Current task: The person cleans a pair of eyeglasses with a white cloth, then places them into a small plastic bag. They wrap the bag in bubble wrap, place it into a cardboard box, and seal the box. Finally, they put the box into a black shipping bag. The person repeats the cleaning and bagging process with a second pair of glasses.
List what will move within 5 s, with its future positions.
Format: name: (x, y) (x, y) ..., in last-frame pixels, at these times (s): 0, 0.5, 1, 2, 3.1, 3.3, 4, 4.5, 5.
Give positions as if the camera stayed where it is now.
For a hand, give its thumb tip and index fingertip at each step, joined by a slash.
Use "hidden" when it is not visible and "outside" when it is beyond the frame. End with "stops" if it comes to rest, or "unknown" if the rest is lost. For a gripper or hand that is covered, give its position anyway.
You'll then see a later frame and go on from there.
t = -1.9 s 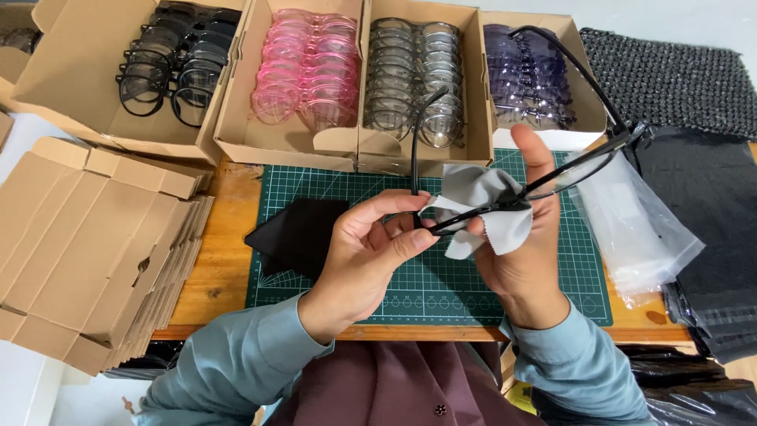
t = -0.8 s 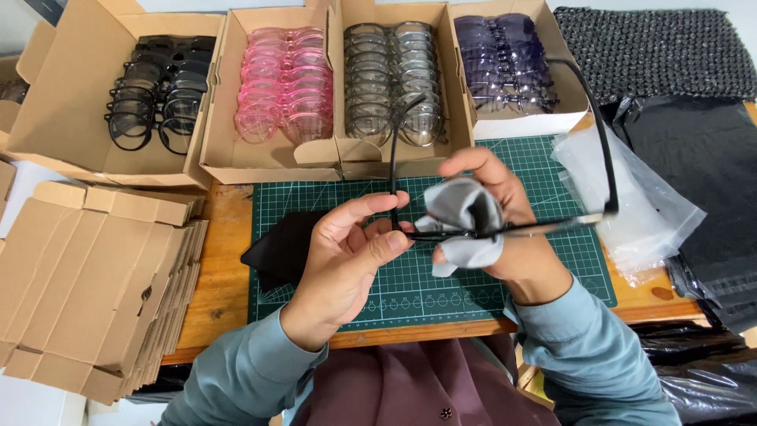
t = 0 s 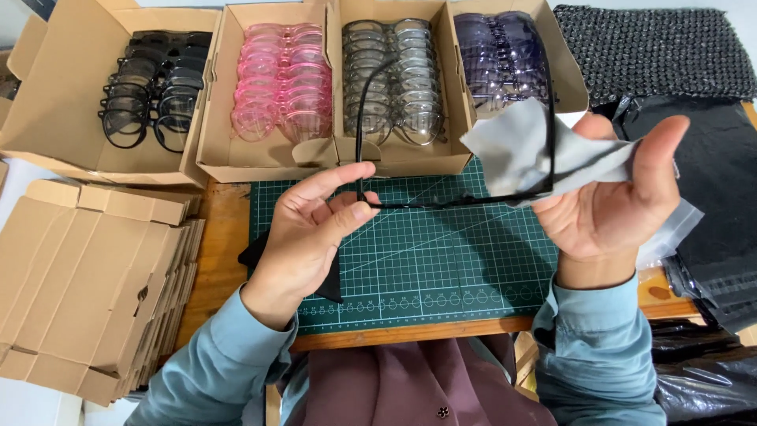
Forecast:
black-framed eyeglasses: (455, 202) (442, 183) (424, 186) (410, 195) (525, 232) (532, 241) (619, 266) (642, 281) (717, 296)
white cleaning cloth: (550, 154) (524, 193) (495, 224) (463, 228) stops
small clear plastic bag: hidden hidden hidden hidden hidden hidden hidden (629, 213) (670, 179)
left hand: (367, 211)/(366, 169) (411, 229)/(399, 203) (417, 232)/(410, 222) (335, 207)/(340, 196) (453, 218)/(478, 207) (458, 222)/(483, 215) (617, 205)/(625, 205) (622, 210)/(612, 198) (712, 138)/(680, 163)
right hand: (671, 123)/(581, 126) (496, 208)/(518, 197) (452, 235)/(490, 228) (527, 182)/(511, 157) (567, 239)/(552, 222) (554, 277)/(555, 236) (598, 267)/(624, 262) (627, 295)/(661, 291) (729, 334)/outside

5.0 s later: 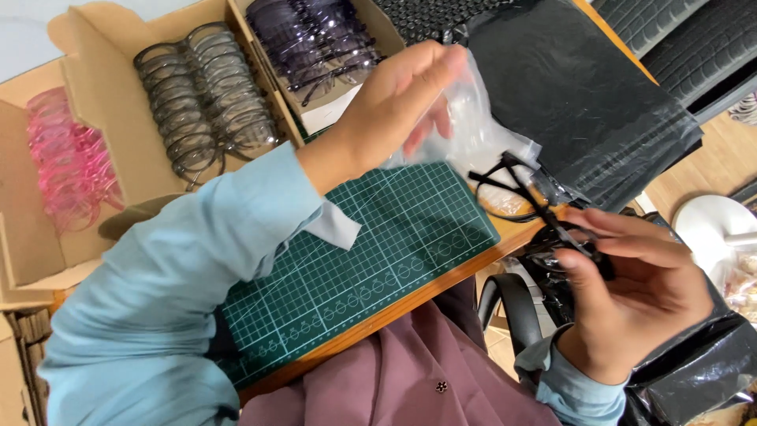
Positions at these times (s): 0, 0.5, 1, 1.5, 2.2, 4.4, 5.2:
black-framed eyeglasses: (542, 213) (523, 219) (388, 239) (340, 183) (239, 262) (427, 192) (334, 260)
small clear plastic bag: (455, 118) (327, 250) (163, 264) (155, 250) (243, 251) (434, 185) (337, 253)
black bubble wrap sheet: hidden hidden hidden hidden hidden (357, 25) (284, 251)
left hand: (459, 69)/(466, 95) (336, 245)/(339, 239) (221, 274)/(225, 258) (203, 262)/(207, 222) (204, 233)/(226, 195) (251, 1)/(225, 28) (246, 326)/(232, 294)
right hand: (558, 247)/(603, 246) (561, 268)/(613, 251) (414, 270)/(450, 264) (414, 182)/(445, 143) (287, 239)/(308, 204) (483, 143)/(496, 144) (377, 231)/(396, 228)

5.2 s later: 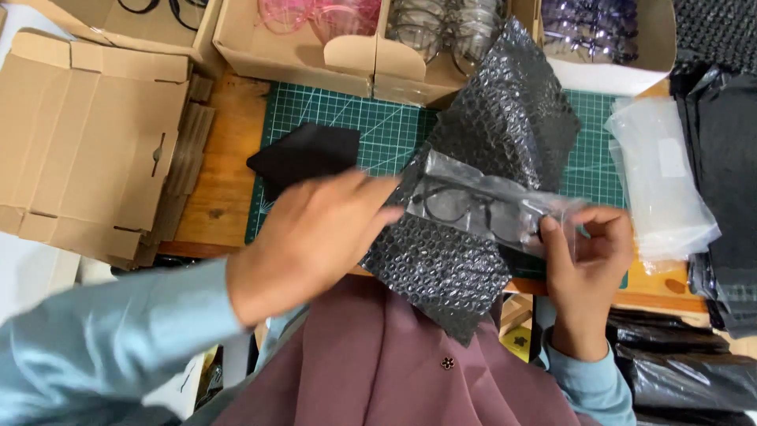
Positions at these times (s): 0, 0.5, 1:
black-framed eyeglasses: (483, 213) (474, 202) (436, 218)
small clear plastic bag: (491, 209) (481, 197) (442, 212)
left hand: (399, 218)/(401, 183) (534, 52)/(539, 26) unknown
right hand: (549, 215)/(573, 225) (539, 209)/(560, 183) (498, 217)/(513, 190)

